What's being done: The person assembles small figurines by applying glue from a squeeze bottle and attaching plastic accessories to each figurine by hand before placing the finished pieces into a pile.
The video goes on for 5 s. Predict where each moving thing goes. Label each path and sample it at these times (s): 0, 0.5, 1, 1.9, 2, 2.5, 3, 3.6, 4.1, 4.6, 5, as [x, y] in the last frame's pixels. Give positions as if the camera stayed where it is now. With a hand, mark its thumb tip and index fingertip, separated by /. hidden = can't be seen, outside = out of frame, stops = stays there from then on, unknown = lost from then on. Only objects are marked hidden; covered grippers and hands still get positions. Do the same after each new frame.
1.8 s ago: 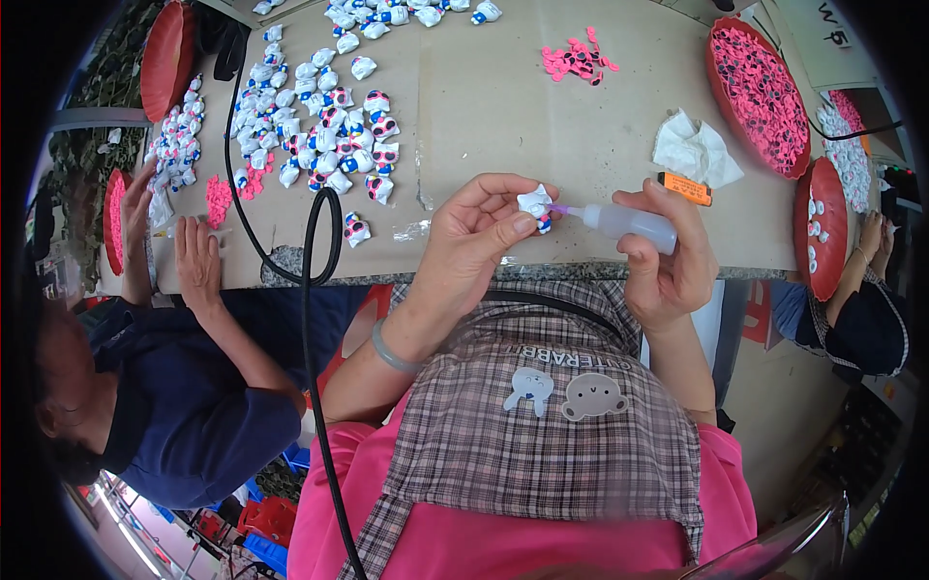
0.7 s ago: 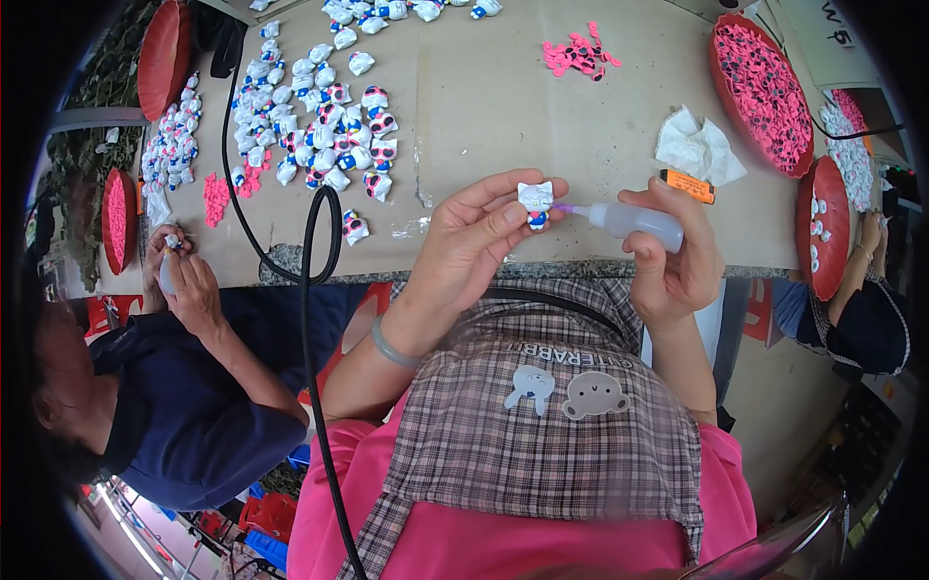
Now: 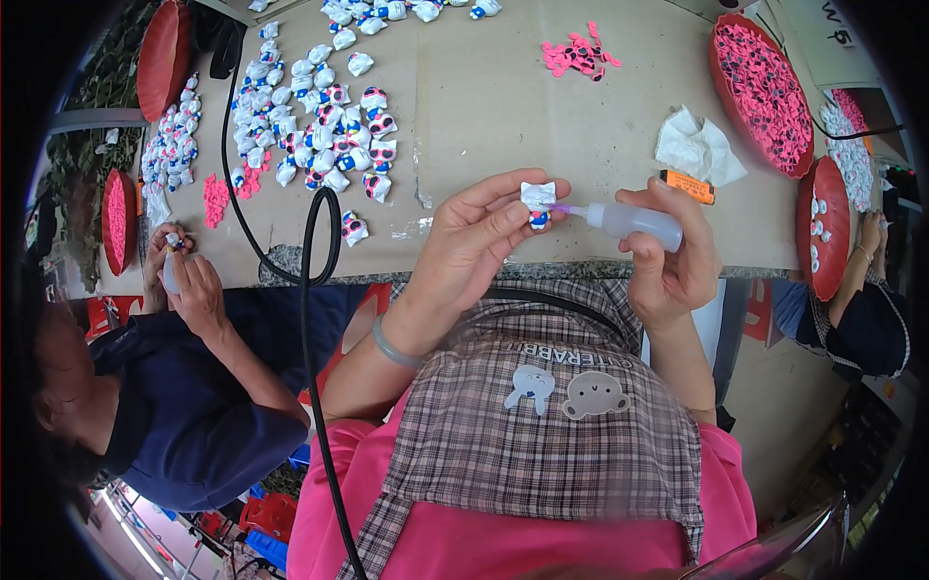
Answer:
glue squeeze bottle with purple nozzle: [633, 223] [649, 211] [678, 118] [636, 103] [634, 140] [607, 191] [597, 190] [585, 211] [586, 200] [585, 188] [600, 191]
white and blue cat figurine: [539, 203] [534, 198] [524, 201] [525, 202] [528, 198] [536, 201] [536, 202] [530, 208] [530, 210] [528, 214] [319, 114]
tiny pink sunglasses: hidden hidden hidden [588, 104] [575, 145] [547, 211] [543, 210] [536, 218] [532, 221] [533, 225] hidden
left hand: [520, 202]/[542, 171] [518, 198]/[539, 165] [506, 206]/[529, 169] [511, 208]/[531, 171] [518, 208]/[532, 169] [535, 220]/[537, 179] [536, 221]/[541, 184] [527, 220]/[531, 189] [525, 224]/[529, 194] [521, 222]/[527, 196] [326, 126]/[324, 91]
right hand: [632, 236]/[657, 175] [653, 222]/[673, 169] [641, 115]/[645, 100] [607, 113]/[606, 104] [591, 150]/[590, 141] [562, 215]/[571, 199] [556, 211]/[567, 194] [547, 216]/[555, 191] [538, 224]/[541, 201] [545, 215]/[544, 197] [563, 199]/[554, 186]

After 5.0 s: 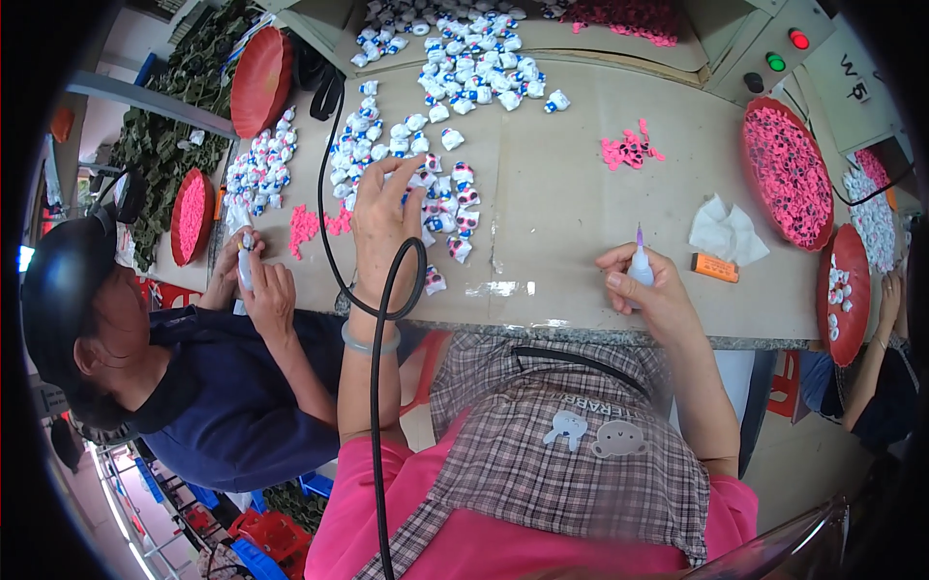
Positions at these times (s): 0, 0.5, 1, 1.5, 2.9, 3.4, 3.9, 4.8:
glue squeeze bottle with purple nozzle: [640, 270] [639, 275] [666, 270] [681, 272] [655, 290] stops
white and blue cat figurine: [556, 101] [575, 156] [596, 237] [580, 272] stops
left hand: [424, 188]/[426, 159] [558, 113]/[566, 98] [582, 228]/[604, 208] [576, 285]/[583, 250] [577, 285]/[579, 254] [577, 284]/[579, 252] [579, 286]/[586, 253] [569, 274]/[589, 250]
right hand: [609, 275]/[603, 263] [607, 283]/[602, 271] [661, 268]/[662, 247] [674, 271]/[692, 230] [645, 292]/[669, 250] [647, 292]/[671, 250] [643, 294]/[665, 249] [647, 296]/[676, 255]

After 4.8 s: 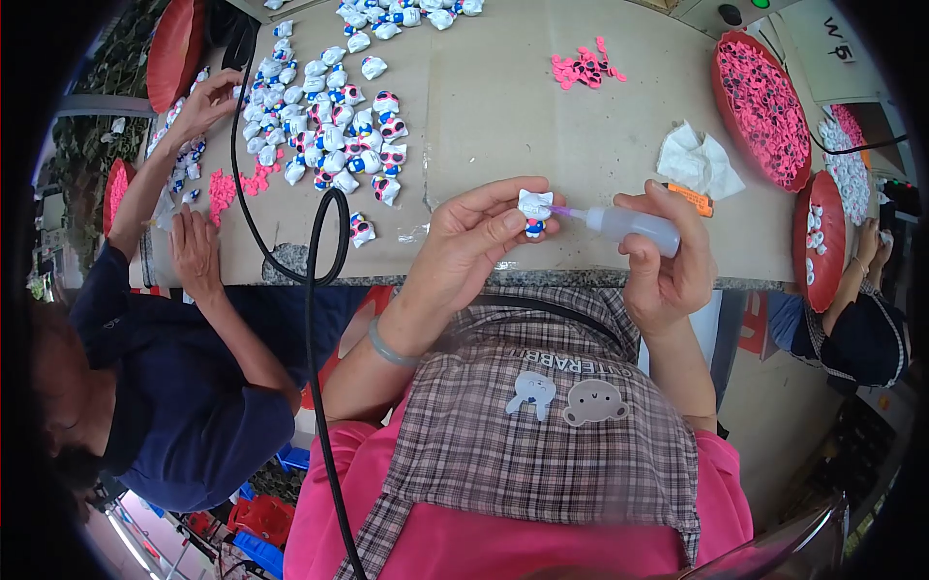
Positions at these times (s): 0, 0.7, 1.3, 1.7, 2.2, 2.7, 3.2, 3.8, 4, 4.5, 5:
glue squeeze bottle with purple nozzle: [631, 228] [626, 224] [665, 154] [644, 78] [634, 73] [638, 197] [612, 223] [601, 234] [598, 230] [593, 240] [590, 235]
white and blue cat figurine: [534, 212] [529, 203] [522, 211] [526, 206] [528, 207] [540, 210] [549, 222] [545, 227] [540, 226] stops
tiny pink sunglasses: hidden hidden hidden hidden [609, 78] [576, 205] [556, 230] [550, 238] [544, 236] [541, 237] [537, 233]
left hand: [520, 210]/[541, 180] [513, 202]/[537, 170] [510, 213]/[530, 182] [513, 208]/[535, 179] [514, 210]/[536, 180] [529, 212]/[543, 184] [543, 235]/[550, 197] [544, 240]/[556, 209] [541, 238]/[552, 207] [534, 242]/[543, 207] [531, 237]/[539, 208]
right hand: [619, 234]/[652, 185] [614, 231]/[641, 182] [643, 153]/[659, 129] [617, 84]/[626, 75] [620, 88]/[628, 81] [592, 206]/[594, 202] [573, 232]/[573, 229] [559, 235]/[575, 229] [552, 232]/[574, 219] [545, 239]/[551, 210] [542, 234]/[547, 212]

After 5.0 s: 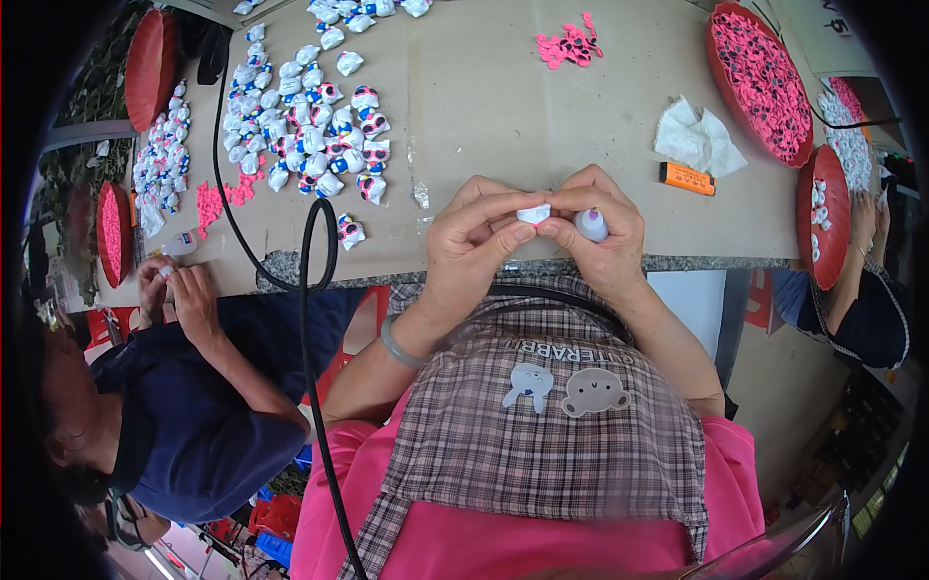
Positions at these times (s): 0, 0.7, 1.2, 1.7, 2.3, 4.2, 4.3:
glue squeeze bottle with purple nozzle: [591, 225] [605, 191] [624, 198] [640, 200] [623, 201] [641, 245] [641, 245]
white and blue cat figurine: [533, 215] [488, 171] hidden hidden hidden hidden hidden
white and blue cat figurine: hidden hidden [428, 6] [531, 82] [361, 190] [535, 231] [535, 230]
left hand: [529, 229]/[537, 199] [482, 187]/[489, 156] [433, 30]/[425, 2] [522, 89]/[527, 69] [374, 198]/[356, 178] [536, 246]/[535, 205] [536, 245]/[534, 205]
right hand: [541, 225]/[545, 202] [559, 199]/[552, 173] [581, 198]/[575, 183] [596, 198]/[590, 181] [579, 201]/[576, 182] [628, 251]/[662, 191] [627, 251]/[661, 190]

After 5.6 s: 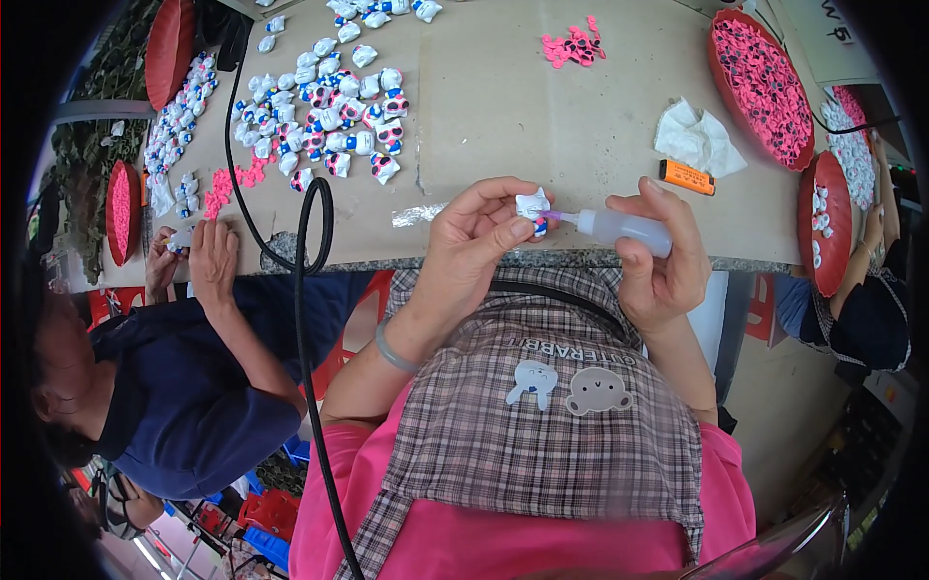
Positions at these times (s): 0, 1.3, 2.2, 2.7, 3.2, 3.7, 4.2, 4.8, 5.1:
glue squeeze bottle with purple nozzle: [624, 229] [626, 228] [642, 219] [631, 219] [632, 220] [623, 220] [665, 152] [608, 61] [647, 98]
left hand: [528, 221]/[534, 186] [525, 219]/[532, 185] [518, 210]/[533, 179] [519, 207]/[538, 178] stops
right hand: [607, 243]/[643, 178] [610, 240]/[647, 180] [645, 224]/[664, 172] [625, 224]/[649, 172] [626, 222]/[651, 173] [613, 223]/[637, 172] [646, 161]/[664, 130] [598, 63]/[603, 46] [612, 85]/[609, 83]

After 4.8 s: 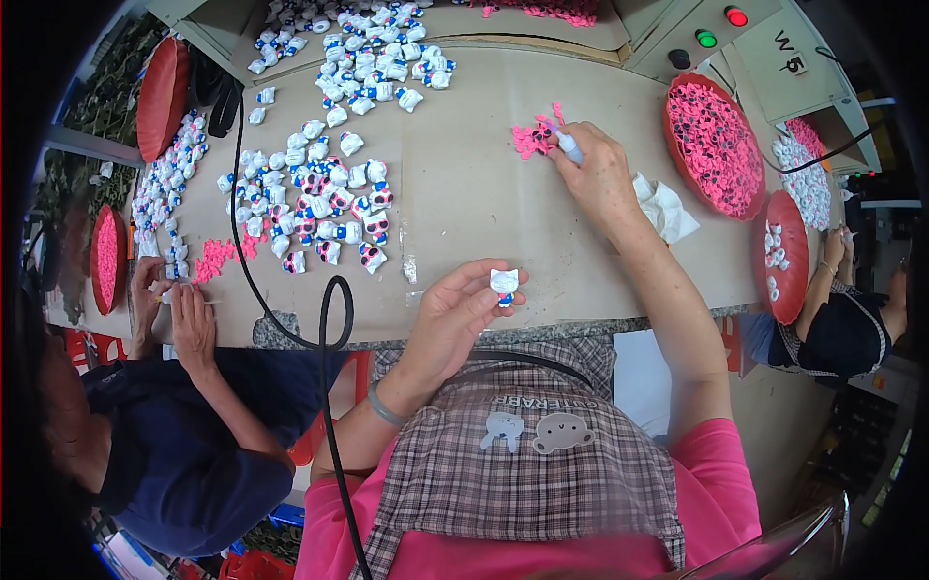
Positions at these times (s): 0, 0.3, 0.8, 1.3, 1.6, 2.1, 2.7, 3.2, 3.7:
glue squeeze bottle with purple nozzle: [569, 146] [604, 182] [599, 221] [573, 219] [577, 216] [606, 221] [586, 231] [570, 266] [571, 273]
white and blue cat figurine: [504, 286] [502, 286] [501, 290] [501, 289] [502, 291] [502, 290] [506, 289] [513, 307] [512, 301]
tiny pink sunglasses: [549, 149] [558, 170] [548, 201] [539, 232] [560, 236] [560, 236] [561, 234] [530, 281] [531, 293]
left hand: [493, 291]/[506, 263] [490, 290]/[505, 263] [489, 294]/[503, 266] [489, 296]/[503, 265] [491, 298]/[505, 267] [489, 295]/[505, 266] [493, 293]/[507, 266] [504, 308]/[517, 278] [503, 308]/[515, 277]
right hand: [560, 149]/[565, 132] [572, 173]/[570, 170] [567, 228]/[566, 224] [555, 229]/[545, 221] [565, 218]/[552, 207] [600, 224]/[592, 207] [570, 237]/[581, 226] [555, 269]/[557, 259] [536, 286]/[534, 283]

